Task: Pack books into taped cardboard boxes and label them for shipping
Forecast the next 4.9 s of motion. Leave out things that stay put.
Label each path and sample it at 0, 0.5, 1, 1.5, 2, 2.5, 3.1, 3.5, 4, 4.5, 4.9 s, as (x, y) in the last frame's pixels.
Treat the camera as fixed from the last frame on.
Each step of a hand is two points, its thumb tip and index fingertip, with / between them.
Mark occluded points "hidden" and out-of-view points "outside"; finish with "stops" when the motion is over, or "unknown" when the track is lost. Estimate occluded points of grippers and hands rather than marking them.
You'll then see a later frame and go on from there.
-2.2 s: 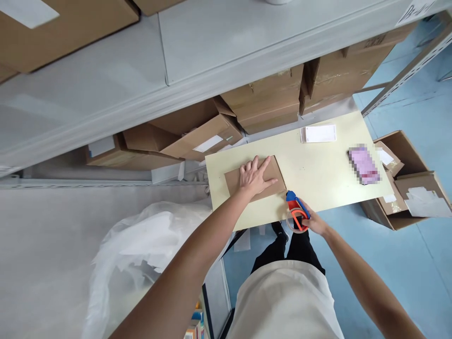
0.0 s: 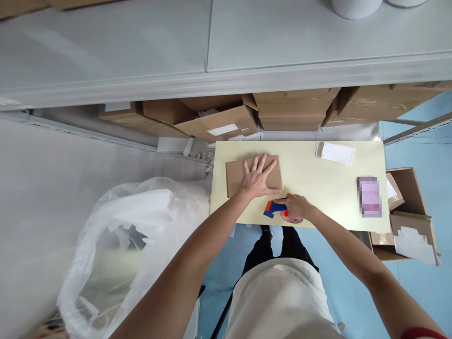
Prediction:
small brown cardboard box: (254, 177) (251, 177) (251, 177) (251, 177) (251, 177) (256, 177) (280, 197) (279, 197) (275, 193) stops
blue and orange tape dispenser: (282, 209) (309, 191) (286, 200) (292, 4) outside stops
left hand: (279, 191)/(274, 160) (269, 191)/(267, 178) (286, 219)/(284, 193) (274, 40)/(275, 30) (253, 63)/(251, 43) (242, 198)/(231, 181) (254, 189)/(256, 198) (254, 193)/(252, 189) (263, 174)/(258, 162) (316, 163)/(312, 157) (326, 148)/(322, 152)
right hand: (289, 212)/(275, 201) (317, 210)/(318, 181) (297, 222)/(290, 220) (294, 87)/(307, 63) (303, 93)/(330, 53) (280, 193)/(281, 177) (303, 187)/(305, 199) (302, 195)/(303, 185) (330, 168)/(328, 161) (332, 165)/(327, 160) (340, 160)/(336, 164)

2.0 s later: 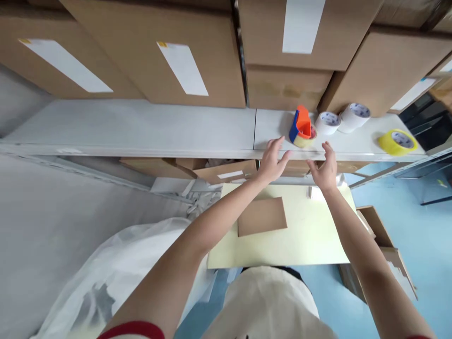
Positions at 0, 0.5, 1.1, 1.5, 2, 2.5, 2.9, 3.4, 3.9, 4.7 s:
small brown cardboard box: (262, 216) (263, 217) (286, 234) (285, 235) (284, 231) stops
left hand: (286, 155)/(281, 143) (251, 238)/(240, 222) (265, 228)/(265, 237) (264, 232)/(259, 228) (274, 214)/(269, 204) (310, 204)/(306, 200) (316, 193)/(312, 196) (308, 188)/(306, 190) (326, 197)/(325, 200) (317, 187)/(315, 190)
right hand: (306, 166)/(317, 150) (284, 232)/(283, 217) (304, 224)/(306, 235) (304, 231)/(302, 223) (320, 208)/(317, 202) (320, 205)/(316, 202) (326, 201)/(323, 205) (327, 202)/(324, 198) (327, 198)/(323, 202) (329, 195)/(327, 199)

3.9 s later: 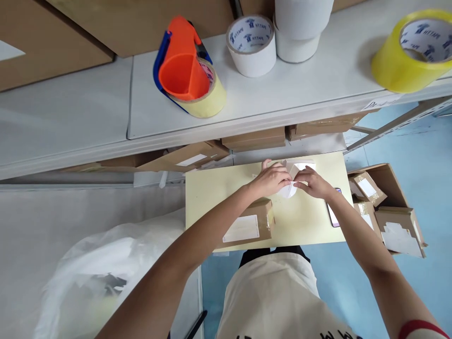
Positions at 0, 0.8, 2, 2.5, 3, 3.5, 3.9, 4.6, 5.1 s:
white shipping label: (284, 184) (274, 180) (189, 314) outside outside outside (159, 332) (160, 321) (204, 326)
left hand: (291, 182)/(292, 185) (287, 166)/(284, 169) outside/(194, 298) outside outside outside outside/(189, 337) outside/(196, 323) outside/(222, 332)
right hand: (292, 184)/(291, 187) (301, 176)/(300, 179) (193, 320)/(184, 315) outside outside outside outside/(193, 335) (198, 327)/(182, 332) (221, 334)/(221, 323)

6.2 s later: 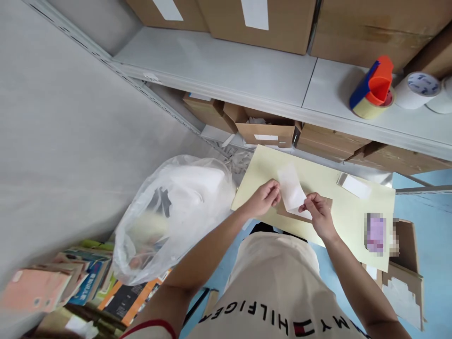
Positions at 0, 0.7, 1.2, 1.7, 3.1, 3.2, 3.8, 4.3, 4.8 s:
white shipping label: (292, 186) (268, 181) (292, 180) (293, 192) (307, 210) (307, 208) stops
white label backing paper: hidden (263, 182) (238, 139) hidden hidden hidden hidden hidden hidden
left hand: (280, 187)/(275, 193) (264, 182)/(265, 181) (235, 139)/(237, 138) (259, 148)/(256, 137) (291, 207)/(289, 214) (292, 205)/(290, 212) (289, 205)/(285, 211) (298, 225)/(302, 201) (288, 226)/(295, 209)
right hand: (307, 198)/(306, 204) (268, 181)/(271, 190) (296, 188)/(298, 197) (301, 199)/(301, 205) (321, 213)/(321, 216) (320, 209)/(320, 214) (318, 216)/(316, 213) (308, 221)/(310, 202) (314, 229)/(315, 212)

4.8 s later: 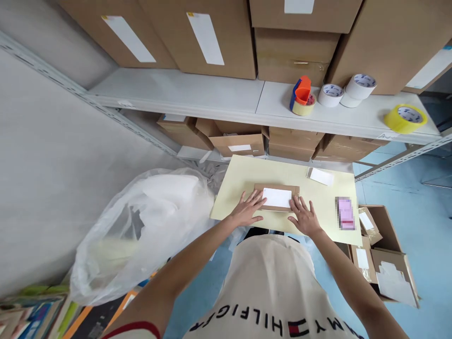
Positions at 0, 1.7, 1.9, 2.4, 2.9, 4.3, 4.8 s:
small brown cardboard box: (276, 197) (371, 272) (383, 278) stops
white shipping label: (277, 198) (370, 271) (386, 278) stops
left hand: (263, 218)/(267, 202) (424, 277)/(412, 250) (423, 284)/(419, 267) (329, 239)/(325, 230) (247, 231)/(247, 225) outside outside
right hand: (287, 217)/(287, 201) (432, 322)/(443, 329) (434, 318)/(450, 328) (376, 258)/(381, 253) (269, 221)/(269, 214) outside/(141, 326) outside/(76, 328)

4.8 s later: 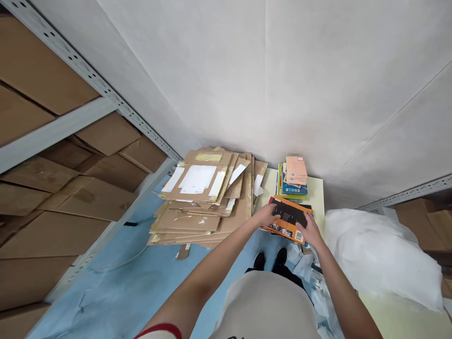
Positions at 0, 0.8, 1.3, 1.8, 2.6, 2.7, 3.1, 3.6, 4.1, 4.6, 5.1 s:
small pink book: (296, 169) (296, 171) (297, 186) (285, 220) (346, 297) (367, 324) outside outside outside outside outside
left hand: (280, 218)/(279, 207) (300, 186)/(290, 175) (294, 196)/(289, 191) (285, 228)/(286, 218) (339, 293)/(341, 291) (364, 319)/(365, 316) outside outside outside outside outside
right hand: (296, 222)/(301, 212) (295, 189)/(299, 180) (299, 196)/(302, 195) (287, 234)/(284, 228) (377, 314)/(393, 302) outside/(410, 327) outside outside outside outside outside

